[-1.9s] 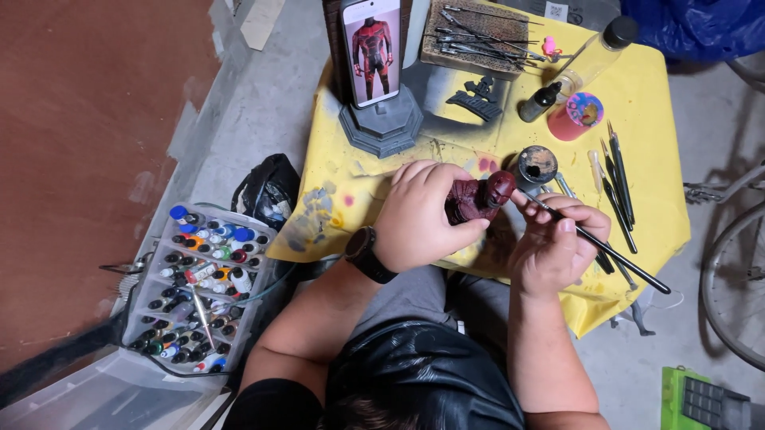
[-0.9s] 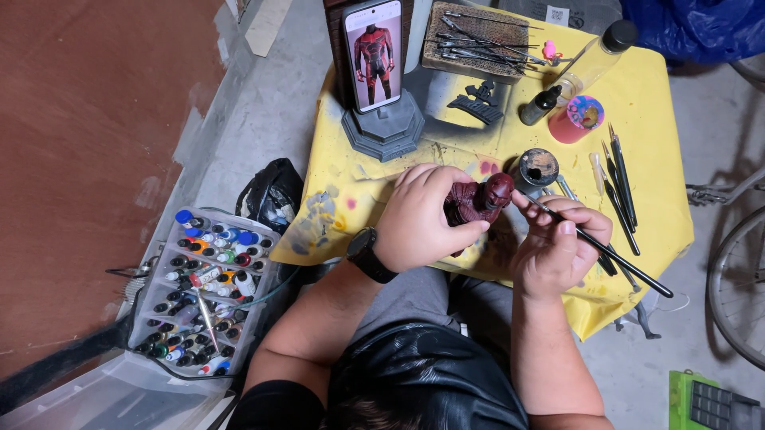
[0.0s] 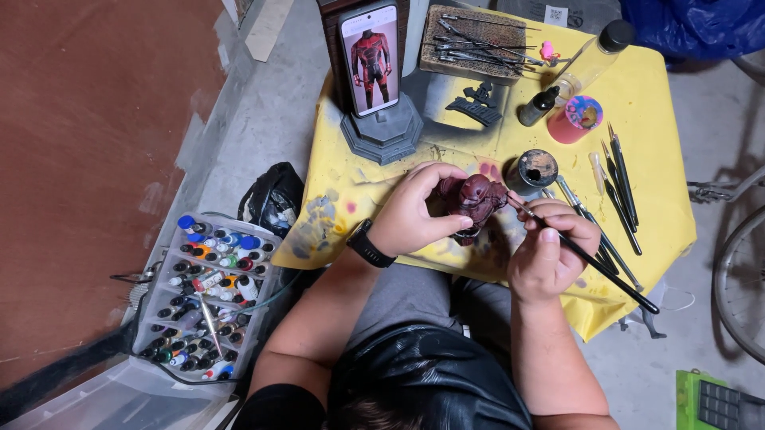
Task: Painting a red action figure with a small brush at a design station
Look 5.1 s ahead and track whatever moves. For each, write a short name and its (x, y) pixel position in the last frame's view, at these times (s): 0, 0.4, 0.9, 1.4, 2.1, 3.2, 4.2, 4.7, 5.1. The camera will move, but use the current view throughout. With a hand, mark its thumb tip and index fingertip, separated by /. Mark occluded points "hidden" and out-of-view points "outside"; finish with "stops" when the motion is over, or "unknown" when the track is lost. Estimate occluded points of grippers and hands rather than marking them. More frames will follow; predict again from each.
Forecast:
dark red action figure bust: (472, 202) (470, 202) (469, 206) (468, 207) (468, 217) (474, 242) (479, 238) stops
long black paintbrush: (581, 253) (576, 259) (567, 266) (563, 272) (576, 283) (588, 318) (589, 326) stops
left hand: (464, 222)/(464, 177) (463, 222)/(461, 176) (463, 226)/(461, 179) (466, 231)/(463, 184) (469, 247)/(463, 198) (453, 248)/(469, 237) (452, 238)/(467, 239) (473, 240)/(466, 237) (455, 234)/(469, 240)
right hand: (552, 227)/(553, 225) (544, 232)/(545, 227) (535, 235)/(536, 230) (524, 237)/(525, 232) (531, 255)/(531, 249) (547, 297)/(547, 291) stops

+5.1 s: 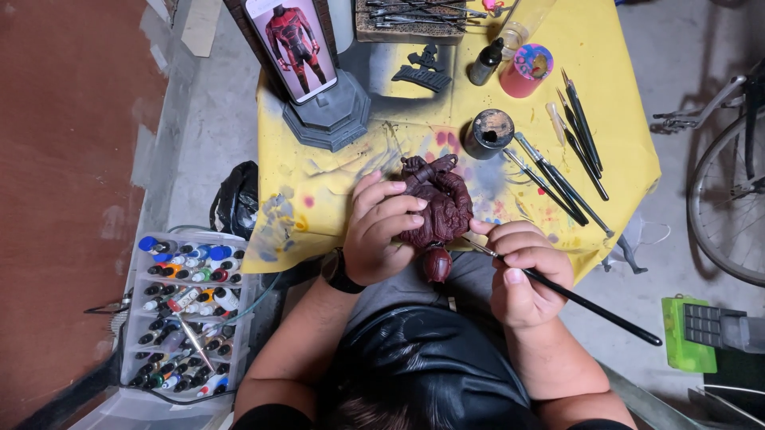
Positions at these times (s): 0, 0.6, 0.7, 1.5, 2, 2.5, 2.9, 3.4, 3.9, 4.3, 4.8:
long black paintbrush: (559, 289) (561, 279) (561, 278) (559, 257) (556, 257) (566, 258) (554, 266) (540, 268) stops
left hand: (412, 216)/(423, 221) (407, 216)/(425, 221) (407, 215)/(425, 220) (417, 215)/(421, 203) (418, 218)/(419, 202) (416, 216)/(420, 207) (421, 216)/(430, 213) stops
right hand: (510, 268)/(509, 261) (514, 263)/(511, 254) (513, 261)/(512, 255) (516, 244)/(516, 236) (513, 243)/(515, 235) (508, 242)/(503, 239) (496, 246)/(491, 242) (486, 246)/(484, 242) stops

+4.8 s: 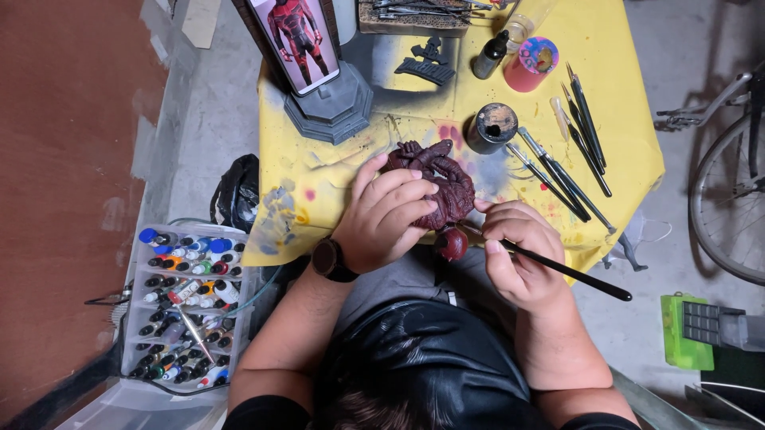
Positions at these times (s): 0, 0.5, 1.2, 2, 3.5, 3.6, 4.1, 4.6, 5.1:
dark red action figure bust: (440, 195) (441, 194) (439, 195) (419, 163) (417, 136) (416, 136) (411, 135) (416, 134) (418, 142)
long black paintbrush: (544, 262) (546, 256) (566, 247) (513, 388) (564, 153) (567, 152) (561, 151) (586, 220) (489, 220)
left hand: (428, 210)/(437, 203) (431, 212)/(436, 202) (432, 215)/(433, 199) (419, 184)/(401, 159) (440, 153)/(397, 125) (439, 153)/(396, 125) (433, 149)/(391, 123) (440, 149)/(395, 128) (434, 159)/(393, 137)
right hand: (490, 238)/(486, 236) (491, 232)/(488, 230) (510, 227)/(503, 225) (546, 400)/(512, 398) (538, 139)/(532, 134) (537, 138)/(532, 133) (532, 139)/(526, 139) (550, 192)/(543, 183) (463, 203)/(469, 192)

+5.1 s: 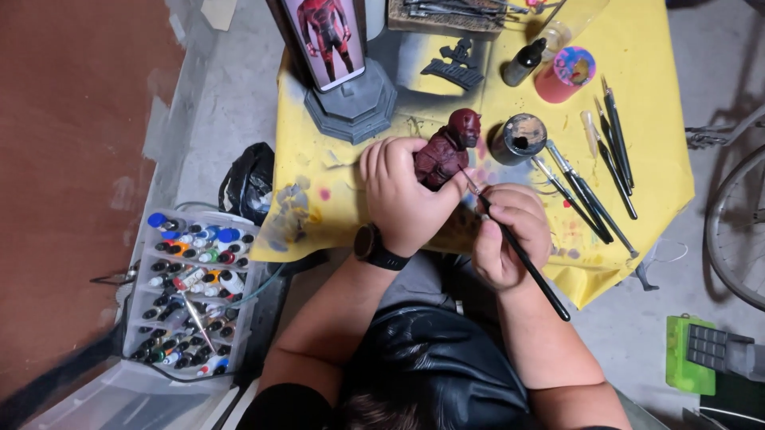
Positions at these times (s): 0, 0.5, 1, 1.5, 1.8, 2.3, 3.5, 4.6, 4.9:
dark red action figure bust: (443, 153) (443, 162) (445, 165) (445, 165) stops
long black paintbrush: (514, 242) (518, 243) (509, 243) (505, 242) (504, 240) (506, 240) (510, 244) (602, 173) (588, 167)
right hand: (487, 222)/(494, 210) (488, 213)/(494, 205) (476, 213)/(481, 204) (473, 207)/(479, 200) (472, 207)/(478, 200) (475, 209)/(478, 202) (479, 209)/(481, 202) (578, 155)/(573, 158) (566, 149)/(558, 154)

